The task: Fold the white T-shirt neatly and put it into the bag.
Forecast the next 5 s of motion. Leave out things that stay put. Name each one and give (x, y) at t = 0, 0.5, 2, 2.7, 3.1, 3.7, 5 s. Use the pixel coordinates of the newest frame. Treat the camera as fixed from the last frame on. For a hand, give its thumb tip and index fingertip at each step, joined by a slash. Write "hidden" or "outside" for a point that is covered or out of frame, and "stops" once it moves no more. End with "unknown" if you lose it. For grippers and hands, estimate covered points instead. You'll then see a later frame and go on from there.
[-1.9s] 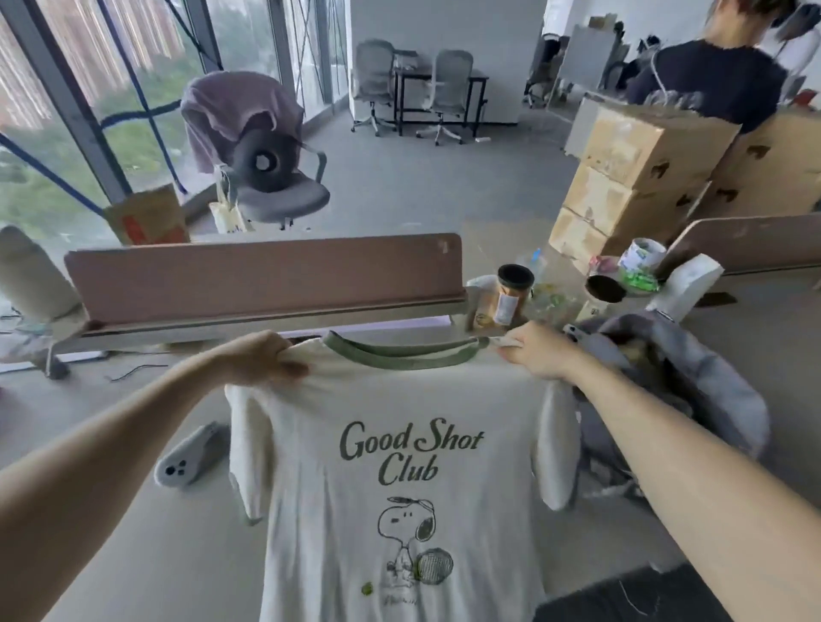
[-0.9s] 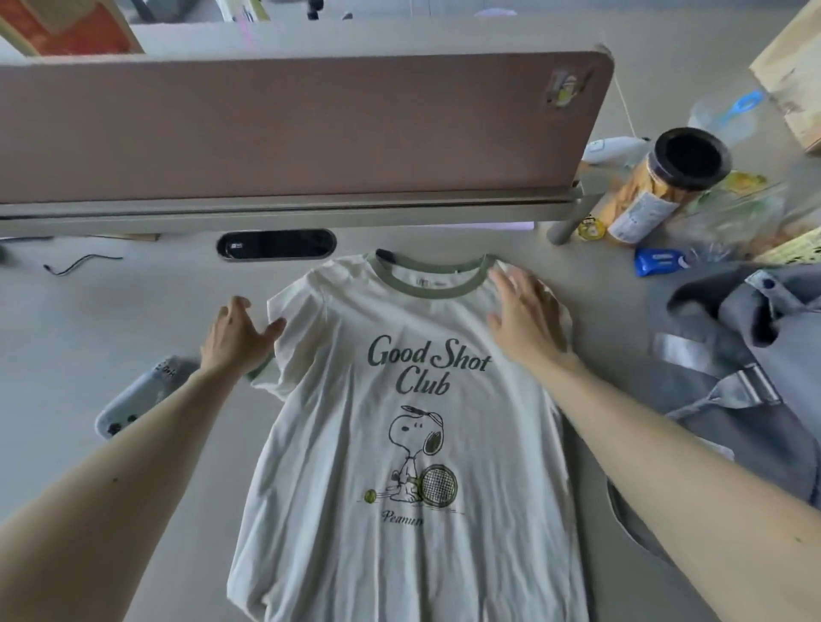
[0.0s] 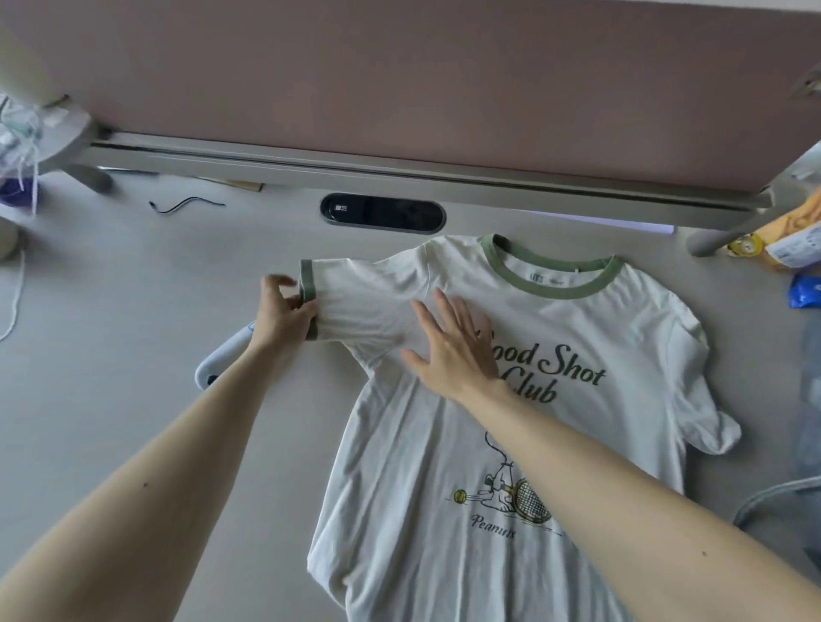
white Snoopy T-shirt: (500, 455) (503, 456) (545, 461) (544, 451) (567, 443) (523, 436) (522, 532)
left hand: (312, 305)/(298, 284) (378, 321)/(410, 261) (688, 361)/(694, 344) (758, 380)/(762, 364) (772, 324)/(782, 313) (629, 319)/(634, 294) (358, 610)/(347, 600)
right hand: (404, 346)/(420, 296) (414, 356)/(431, 302) (760, 430)/(788, 432) (753, 431)/(778, 429) (764, 428)/(819, 399) (622, 436)/(634, 398) outside

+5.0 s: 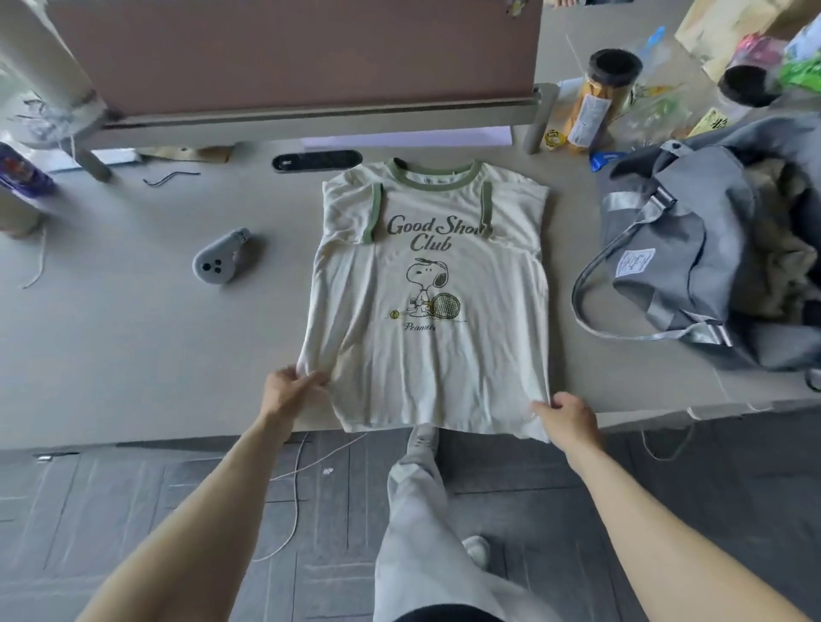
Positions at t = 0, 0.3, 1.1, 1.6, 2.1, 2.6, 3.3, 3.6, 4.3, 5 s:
white Snoopy T-shirt: (430, 301) (428, 319) (435, 329) (436, 250) (432, 230) (430, 236) (423, 246) (426, 241) (434, 235) (424, 236)
left hand: (330, 379)/(322, 384) (305, 381)/(293, 377) (269, 372)/(270, 392) (289, 209)/(289, 216) (320, 186)/(323, 183) (346, 185)/(341, 180) (370, 196)/(353, 181) (351, 238)/(329, 218) (330, 235)/(328, 241) (318, 221)/(321, 216)
right hand: (536, 406)/(547, 422) (549, 411)/(553, 413) (601, 368)/(605, 385) (593, 211)/(594, 219) (553, 176)/(551, 176) (518, 182)/(531, 176) (442, 215)/(449, 195) (469, 251)/(477, 236) (361, 318)/(358, 279) (326, 303)/(322, 292)

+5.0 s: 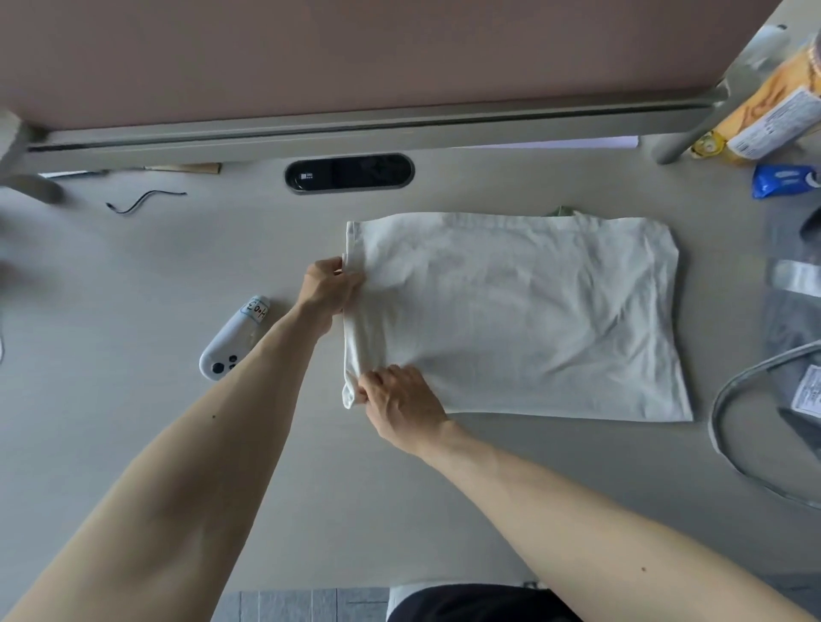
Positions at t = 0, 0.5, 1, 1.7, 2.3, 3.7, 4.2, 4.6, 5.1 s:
white Snoopy T-shirt: (513, 317) (473, 341) (550, 338) (539, 329) (527, 330) (546, 329) (525, 315) (514, 313) (514, 312)
left hand: (360, 282)/(365, 276) (321, 254)/(323, 243) (575, 242)/(574, 198) (563, 333)/(562, 300) (495, 411)/(461, 335) (484, 326)/(464, 368) (485, 320)/(469, 322) (458, 311)/(434, 296) (511, 326)/(495, 290)
right hand: (380, 411)/(376, 402) (359, 404)/(372, 405) (597, 411)/(574, 394) (594, 372)/(607, 335) (572, 389)/(581, 348) (620, 366)/(608, 370) (579, 305)/(583, 309) (582, 298)/(599, 283) (534, 315)/(540, 285)

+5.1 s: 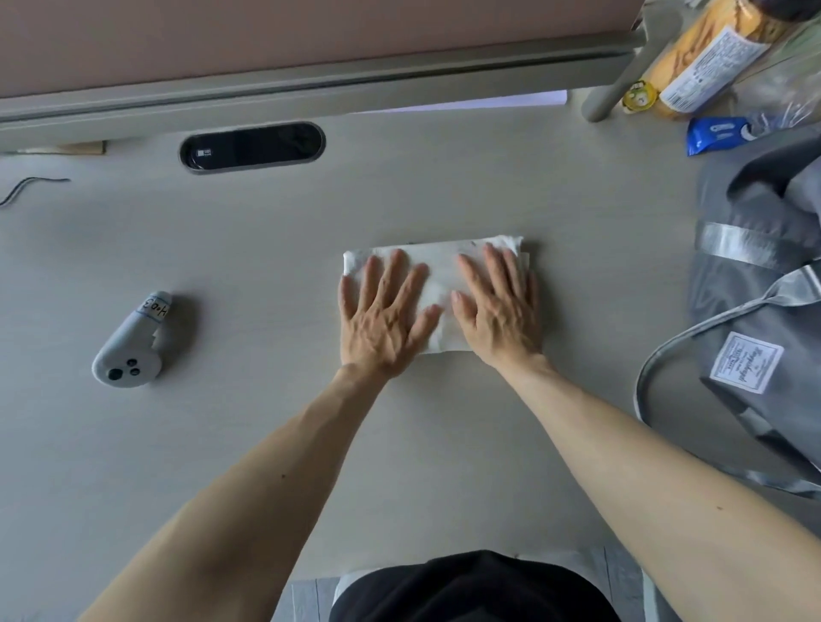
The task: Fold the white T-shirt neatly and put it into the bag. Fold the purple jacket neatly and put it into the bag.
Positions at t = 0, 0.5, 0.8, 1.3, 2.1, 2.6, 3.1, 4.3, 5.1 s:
white Snoopy T-shirt: (436, 292) (431, 296) (447, 322) (662, 271) outside outside outside hidden hidden
left hand: (430, 308)/(416, 270) (405, 309)/(338, 281) (411, 319)/(390, 324) (594, 242)/(595, 209) outside outside outside unknown
right hand: (458, 295)/(464, 262) (473, 294)/(528, 281) (474, 333)/(502, 329) (723, 317)/(754, 279) outside outside outside unknown

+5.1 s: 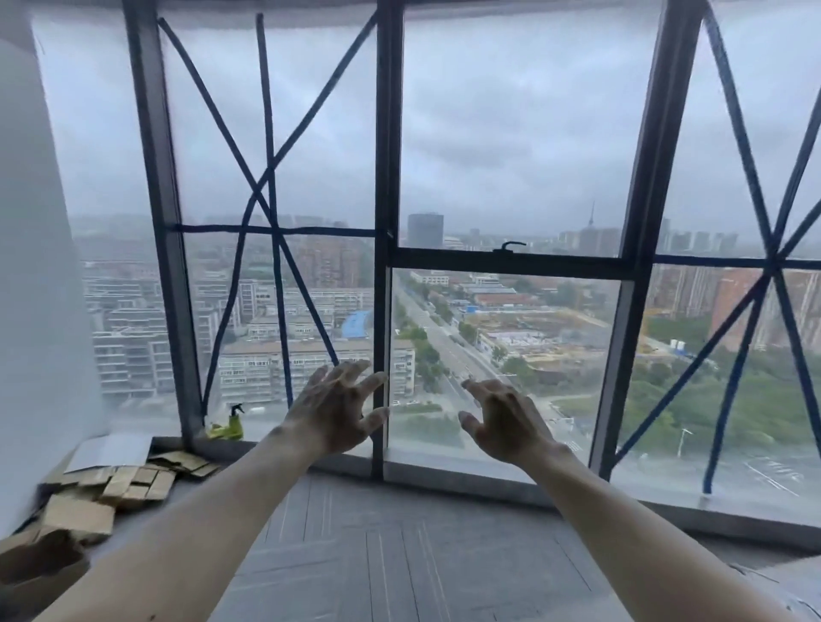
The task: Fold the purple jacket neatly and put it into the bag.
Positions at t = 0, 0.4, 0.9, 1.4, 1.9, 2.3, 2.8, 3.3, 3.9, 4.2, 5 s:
left hand: (388, 407)/(385, 370) (396, 318)/(398, 298) (500, 299)/(509, 285) (600, 293)/(612, 282) (706, 307)/(725, 298) outside outside outside outside outside outside
right hand: (460, 414)/(464, 380) (448, 332)/(456, 314) (541, 312)/(551, 300) (635, 308)/(647, 298) (747, 340)/(766, 338) outside outside outside outside outside outside

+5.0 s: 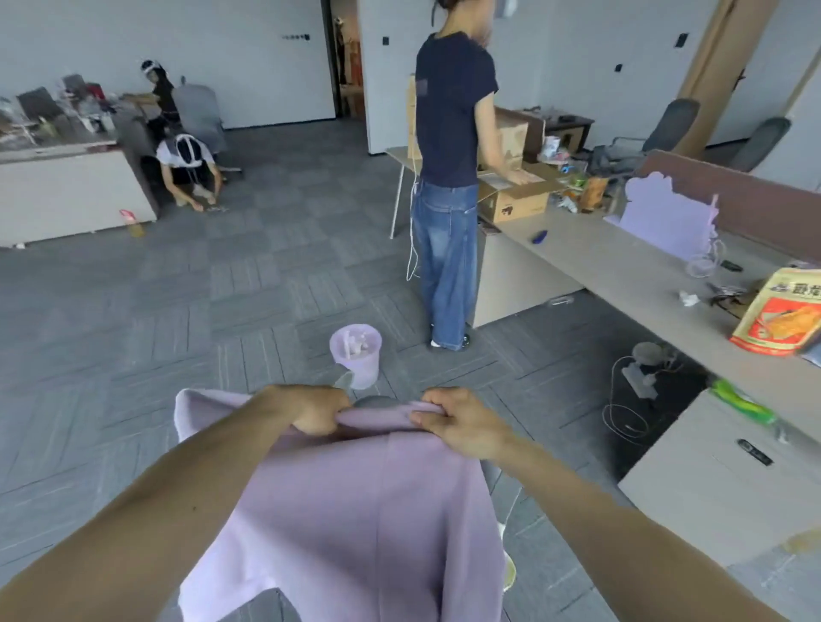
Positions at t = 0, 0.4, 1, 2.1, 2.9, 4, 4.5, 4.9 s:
purple jacket: (359, 507) (467, 501) outside outside outside outside outside outside
left hand: (342, 429)/(342, 433) (549, 382)/(484, 374) unknown
right hand: (413, 414)/(438, 423) (652, 494)/(684, 444) unknown

